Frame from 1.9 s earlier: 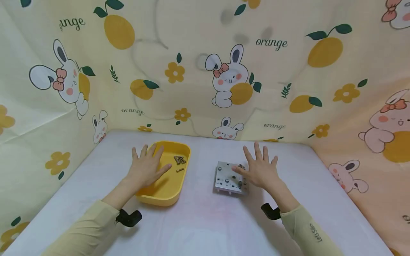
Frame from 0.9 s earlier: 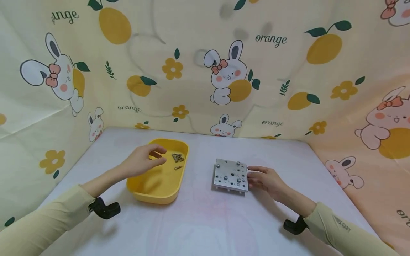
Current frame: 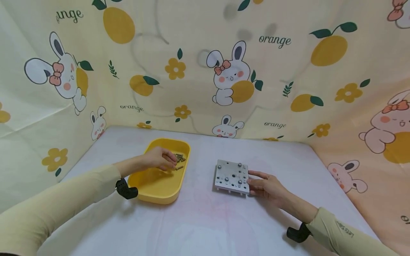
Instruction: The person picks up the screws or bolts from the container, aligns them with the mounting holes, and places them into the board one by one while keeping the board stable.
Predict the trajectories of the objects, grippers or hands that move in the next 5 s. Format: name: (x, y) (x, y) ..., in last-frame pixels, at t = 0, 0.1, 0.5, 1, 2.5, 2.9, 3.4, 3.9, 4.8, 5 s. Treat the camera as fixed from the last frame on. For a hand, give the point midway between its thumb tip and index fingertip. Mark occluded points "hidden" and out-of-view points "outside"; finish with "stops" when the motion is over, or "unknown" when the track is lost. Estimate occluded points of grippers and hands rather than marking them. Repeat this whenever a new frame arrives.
small dark metal screw: (179, 168) (179, 168) (179, 168) (181, 167) (197, 151) (214, 165) (216, 169) (218, 170) hidden hidden
left hand: (179, 164) (179, 164) (181, 164) (181, 166) (198, 145) (215, 158) (219, 166) (221, 170) (223, 175) (223, 176)

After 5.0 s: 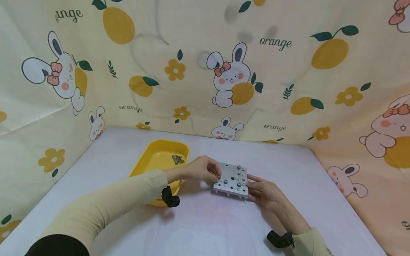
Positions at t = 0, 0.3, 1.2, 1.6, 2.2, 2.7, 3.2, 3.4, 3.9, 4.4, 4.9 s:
small dark metal screw: hidden hidden hidden hidden hidden hidden (174, 167) (174, 169) (175, 171) (176, 162) (187, 153)
left hand: (222, 178) (222, 179) (189, 149) (181, 156) (180, 160) (181, 165) (179, 168) (179, 170) (180, 169) (180, 161) (191, 152)

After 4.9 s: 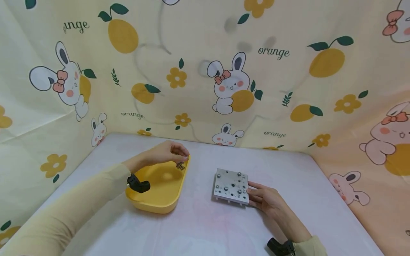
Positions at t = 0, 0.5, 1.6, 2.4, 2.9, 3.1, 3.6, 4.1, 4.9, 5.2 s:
small dark metal screw: (187, 159) (213, 171) (232, 181) (234, 183) stops
left hand: (191, 158) (221, 162) (239, 173) (241, 181) (242, 181) (242, 178) (206, 145) (183, 155) (182, 166) (182, 171)

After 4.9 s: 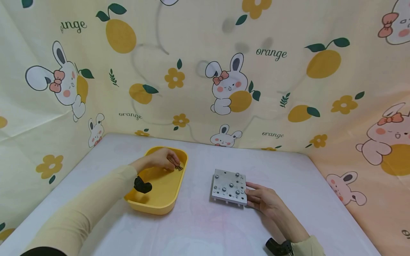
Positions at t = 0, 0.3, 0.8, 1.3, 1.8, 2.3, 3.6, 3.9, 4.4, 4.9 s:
small dark metal screw: hidden hidden (176, 174) (179, 168) (195, 154) (218, 172) (218, 189) stops
left hand: (180, 167) (180, 172) (180, 174) (182, 166) (202, 150) (224, 167) (222, 183) (224, 185) (222, 188) (219, 181)

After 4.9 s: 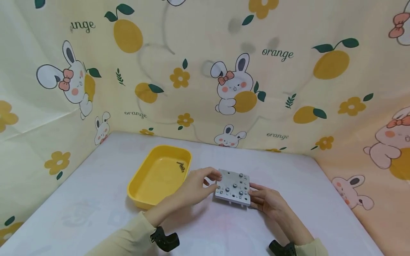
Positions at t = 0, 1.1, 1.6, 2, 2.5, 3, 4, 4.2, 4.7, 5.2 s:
small dark metal screw: hidden hidden hidden hidden (180, 177) (180, 176) (210, 168) (223, 176) (233, 191) (234, 193)
left hand: (222, 181) (181, 164) (185, 170) (185, 174) (184, 177) (183, 176) (218, 161) (229, 169) (240, 185) (241, 188)

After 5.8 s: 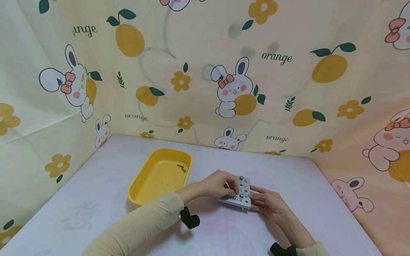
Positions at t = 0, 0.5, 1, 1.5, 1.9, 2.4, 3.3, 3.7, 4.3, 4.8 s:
small dark metal screw: (183, 170) (183, 170) (183, 170) (183, 170) (183, 170) (183, 173) (180, 174) (188, 153) (211, 162) (227, 175)
left hand: (239, 193) (233, 185) (197, 152) (188, 163) (187, 166) (187, 174) (184, 174) (193, 152) (219, 158) (233, 171)

